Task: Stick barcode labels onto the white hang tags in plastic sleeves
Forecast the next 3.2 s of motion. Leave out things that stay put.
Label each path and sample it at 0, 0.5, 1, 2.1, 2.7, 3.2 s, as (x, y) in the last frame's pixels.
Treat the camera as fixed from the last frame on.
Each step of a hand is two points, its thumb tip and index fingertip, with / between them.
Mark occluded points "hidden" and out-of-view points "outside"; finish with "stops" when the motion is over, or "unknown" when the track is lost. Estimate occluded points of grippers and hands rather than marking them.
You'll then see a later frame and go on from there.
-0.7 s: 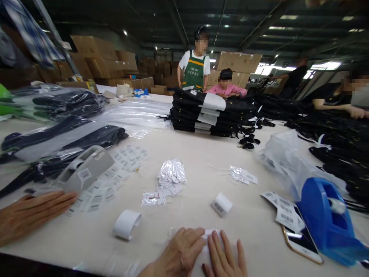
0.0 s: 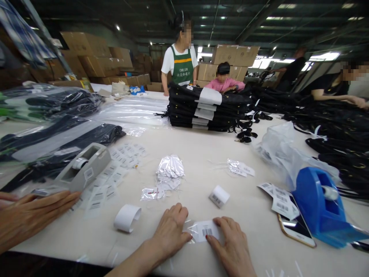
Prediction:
white hang tag in plastic sleeve: (203, 231) (201, 237) (204, 235) (201, 239) (212, 237) (219, 237)
left hand: (185, 231)/(187, 222) (186, 230)/(189, 231) (186, 230)/(192, 229) (206, 231)/(201, 223) (204, 252)/(202, 244) (199, 246)/(199, 253)
right hand: (212, 235)/(213, 224) (212, 236)/(210, 223) (211, 240)/(208, 223) (213, 238)/(209, 224) (216, 232)/(217, 223) (225, 230)/(227, 218)

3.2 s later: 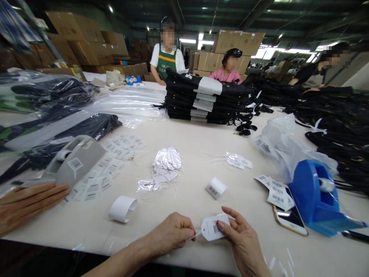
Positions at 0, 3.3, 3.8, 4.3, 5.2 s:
white hang tag in plastic sleeve: (214, 227) (241, 163) stops
left hand: (194, 235)/(194, 242) (201, 229)/(197, 244) (202, 232)/(198, 246) (204, 226)/(205, 242) (204, 228)/(205, 236)
right hand: (220, 221)/(223, 209) (217, 223)/(215, 219) unknown

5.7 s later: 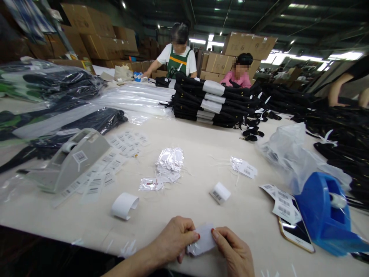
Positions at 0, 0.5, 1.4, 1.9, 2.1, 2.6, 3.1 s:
white hang tag in plastic sleeve: (202, 240) (204, 229) (204, 227) (199, 226) (199, 226) (200, 226) (203, 227)
left hand: (201, 235)/(195, 242) (185, 222)/(182, 229) (193, 233)/(195, 235) (187, 228)/(185, 234) (187, 228)/(184, 234) (185, 239)/(182, 242) (185, 246)/(180, 243)
right hand: (213, 232)/(211, 241) (214, 227)/(213, 236) (222, 223)/(219, 224) (211, 227)/(208, 220) (211, 227)/(209, 220) (212, 227)/(209, 220) (221, 213)/(223, 212)

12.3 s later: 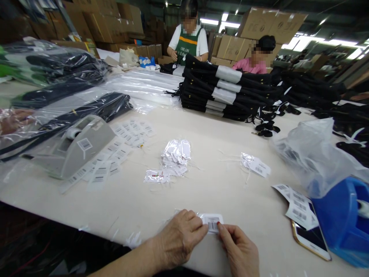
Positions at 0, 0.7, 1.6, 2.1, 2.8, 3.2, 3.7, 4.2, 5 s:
white hang tag in plastic sleeve: (210, 222) (210, 222) (210, 223) (198, 222) (183, 220) (181, 217) (191, 222) (253, 169) (260, 168)
barcode sticker: (212, 225) (211, 225) (212, 224) (201, 222) (189, 224) hidden hidden hidden (262, 169)
left hand: (199, 238)/(208, 231) (200, 237)/(207, 228) (196, 230)/(207, 227) (191, 232)/(192, 218) (156, 214)/(158, 218) (160, 219)/(160, 221) (168, 210)/(162, 220) (175, 175)/(176, 177) (185, 150)/(183, 145)
right hand: (218, 224)/(218, 232) (216, 223)/(217, 233) (217, 241)/(215, 220) (211, 235)/(212, 219) (177, 232)/(179, 208) (177, 237)/(181, 207) (193, 232)/(202, 232) (256, 170)/(254, 165) (239, 196)/(236, 191)

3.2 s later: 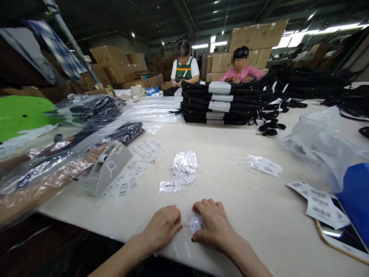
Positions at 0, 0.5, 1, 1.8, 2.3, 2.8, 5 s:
white hang tag in plastic sleeve: (196, 224) (205, 227) (259, 170) (268, 168) stops
white hang tag in plastic sleeve: hidden hidden hidden hidden (191, 157) (210, 168) (231, 224)
left hand: (176, 227)/(176, 227) (181, 214)/(177, 224) (184, 183)/(186, 185) (192, 160)/(189, 156) (194, 157)/(190, 153) (202, 162)/(198, 161) (228, 224)/(231, 226)
right hand: (194, 243)/(194, 214) (207, 236)/(216, 235) (258, 169)/(258, 165) (250, 198)/(247, 195) stops

